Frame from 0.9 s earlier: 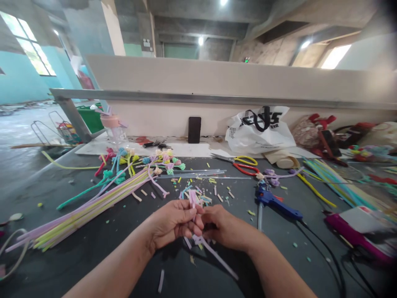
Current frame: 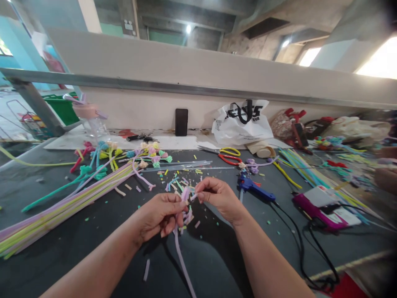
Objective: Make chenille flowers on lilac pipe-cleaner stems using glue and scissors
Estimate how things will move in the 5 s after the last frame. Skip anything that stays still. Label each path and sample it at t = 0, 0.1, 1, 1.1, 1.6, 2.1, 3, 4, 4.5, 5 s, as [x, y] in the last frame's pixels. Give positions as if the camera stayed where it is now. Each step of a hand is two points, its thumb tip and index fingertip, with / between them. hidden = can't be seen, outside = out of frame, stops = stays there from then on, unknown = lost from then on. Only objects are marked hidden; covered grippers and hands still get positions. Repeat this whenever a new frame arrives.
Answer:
lilac pipe-cleaner flower with long stem: [176, 233] [176, 233] [175, 240] [175, 241] [173, 244] [172, 245] [173, 242] [173, 238] [174, 234] [174, 238]
left hand: [188, 204]/[184, 212] [189, 205]/[184, 214] [189, 212]/[183, 222] [189, 212]/[183, 222] [184, 216]/[181, 222] [184, 214]/[181, 221] [186, 210]/[180, 216] [186, 208]/[179, 215] [186, 207]/[181, 213] [186, 210]/[181, 219]
right hand: [197, 195]/[199, 193] [195, 196]/[197, 195] [192, 200]/[191, 204] [193, 200]/[191, 204] [193, 202]/[190, 207] [196, 202]/[189, 205] [192, 199]/[191, 201] [193, 194]/[194, 193] [189, 196]/[186, 193] [188, 201]/[187, 199]

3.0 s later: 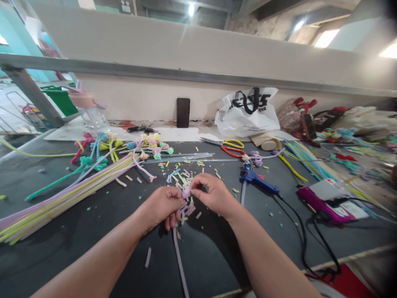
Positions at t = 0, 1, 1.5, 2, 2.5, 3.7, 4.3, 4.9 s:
lilac pipe-cleaner flower with long stem: [174, 232] [174, 229] [176, 225] [176, 229] [178, 224] [148, 236] [186, 212] [176, 197]
left hand: [188, 202]/[182, 208] [188, 200]/[181, 206] [188, 198]/[182, 204] [188, 201]/[183, 210] [191, 198]/[187, 208] [193, 195]/[186, 204] [197, 197]/[187, 210] [186, 183]/[181, 193]
right hand: [194, 191]/[193, 192] [195, 186]/[196, 184] [191, 188]/[188, 184] [190, 193]/[189, 191] [192, 191]/[193, 189] [195, 190]/[195, 191] [196, 193]/[192, 191] [203, 182]/[197, 178]

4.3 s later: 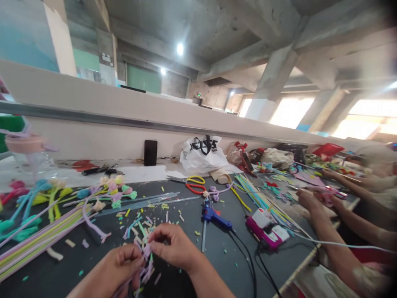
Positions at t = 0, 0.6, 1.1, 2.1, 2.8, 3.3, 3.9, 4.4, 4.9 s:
lilac pipe-cleaner flower with long stem: [138, 277] [126, 260] [73, 207] [116, 247] [121, 251] [126, 242] [120, 244] stops
blue hot glue gun: [213, 215] [213, 215] [213, 215] [213, 215] [212, 210] [186, 212] [177, 228] [177, 227] [174, 229]
left hand: [151, 252]/[140, 273] [140, 238]/[134, 252] [100, 158]/[100, 160] [137, 217]/[136, 222] [141, 222]/[141, 228] [140, 215]/[141, 221] [140, 212]/[137, 222] stops
right hand: [151, 247]/[148, 245] [160, 231]/[155, 227] [174, 214]/[169, 212] [171, 215]/[168, 219] [217, 219]/[219, 206] [166, 218]/[171, 212] [162, 231]/[164, 231] [161, 232]/[165, 237] [160, 234]/[164, 239]

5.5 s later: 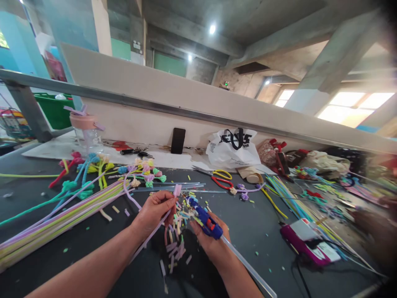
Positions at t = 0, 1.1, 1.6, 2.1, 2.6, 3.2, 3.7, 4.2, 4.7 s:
lilac pipe-cleaner flower with long stem: [159, 224] [158, 238] [161, 238] [159, 239] [159, 239] [161, 224] [156, 228] [151, 233] [152, 225]
blue hot glue gun: [205, 219] [205, 219] [204, 219] [203, 220] [203, 219] [213, 214] [222, 207] [240, 224] [246, 227]
left hand: [177, 198]/[173, 206] [172, 203]/[170, 212] [172, 202]/[171, 212] [171, 203]/[170, 212] [170, 203]/[170, 211] [178, 200]/[175, 209] [177, 204]/[176, 208] [177, 204]/[173, 210] [174, 200]/[171, 203]
right hand: [194, 222]/[199, 227] [195, 222]/[198, 227] [194, 222]/[199, 229] [193, 224]/[197, 230] [192, 225]/[197, 231] [199, 216]/[202, 226] [218, 220]/[222, 212] [253, 227]/[249, 215] [194, 202]/[193, 203]

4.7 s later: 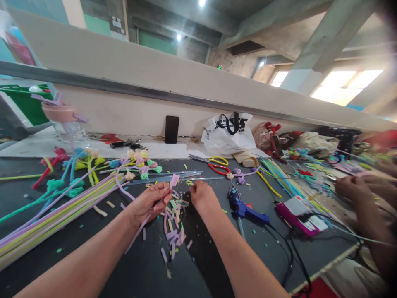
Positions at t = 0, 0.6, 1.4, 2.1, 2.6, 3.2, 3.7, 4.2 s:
lilac pipe-cleaner flower with long stem: [149, 216] [152, 216] [161, 217] [150, 213] [150, 214] [153, 216] [153, 220] [154, 219]
left hand: [171, 189]/[167, 193] [174, 190]/[169, 194] [178, 195]/[180, 196] [170, 189]/[170, 192] [171, 189]/[170, 192] [172, 191]/[171, 194] [174, 195]/[176, 198] [180, 197]/[178, 203]
right hand: [191, 189]/[191, 190] [196, 190]/[188, 186] [186, 189]/[184, 188] [193, 192]/[187, 190] [171, 214]/[171, 217] [186, 202]/[180, 200] [179, 233]/[175, 237] [187, 207]/[181, 208]

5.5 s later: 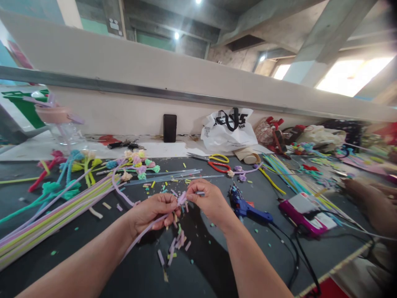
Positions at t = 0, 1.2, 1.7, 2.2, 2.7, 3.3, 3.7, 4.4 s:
lilac pipe-cleaner flower with long stem: [153, 223] [153, 223] [153, 223] [153, 223] [156, 222] [170, 222] [170, 225] [169, 227]
left hand: [180, 204]/[175, 209] [179, 207]/[175, 211] [181, 205]/[175, 211] [180, 204]/[176, 211] [179, 203]/[176, 210] [185, 200]/[180, 205] [186, 199]/[181, 207] [187, 204]/[181, 209]
right hand: [189, 194]/[188, 198] [188, 198]/[187, 198] [188, 192]/[183, 192] [184, 198]/[181, 195] [185, 194]/[181, 193] [191, 184]/[187, 185] [189, 188]/[186, 187] [190, 193]/[184, 192]

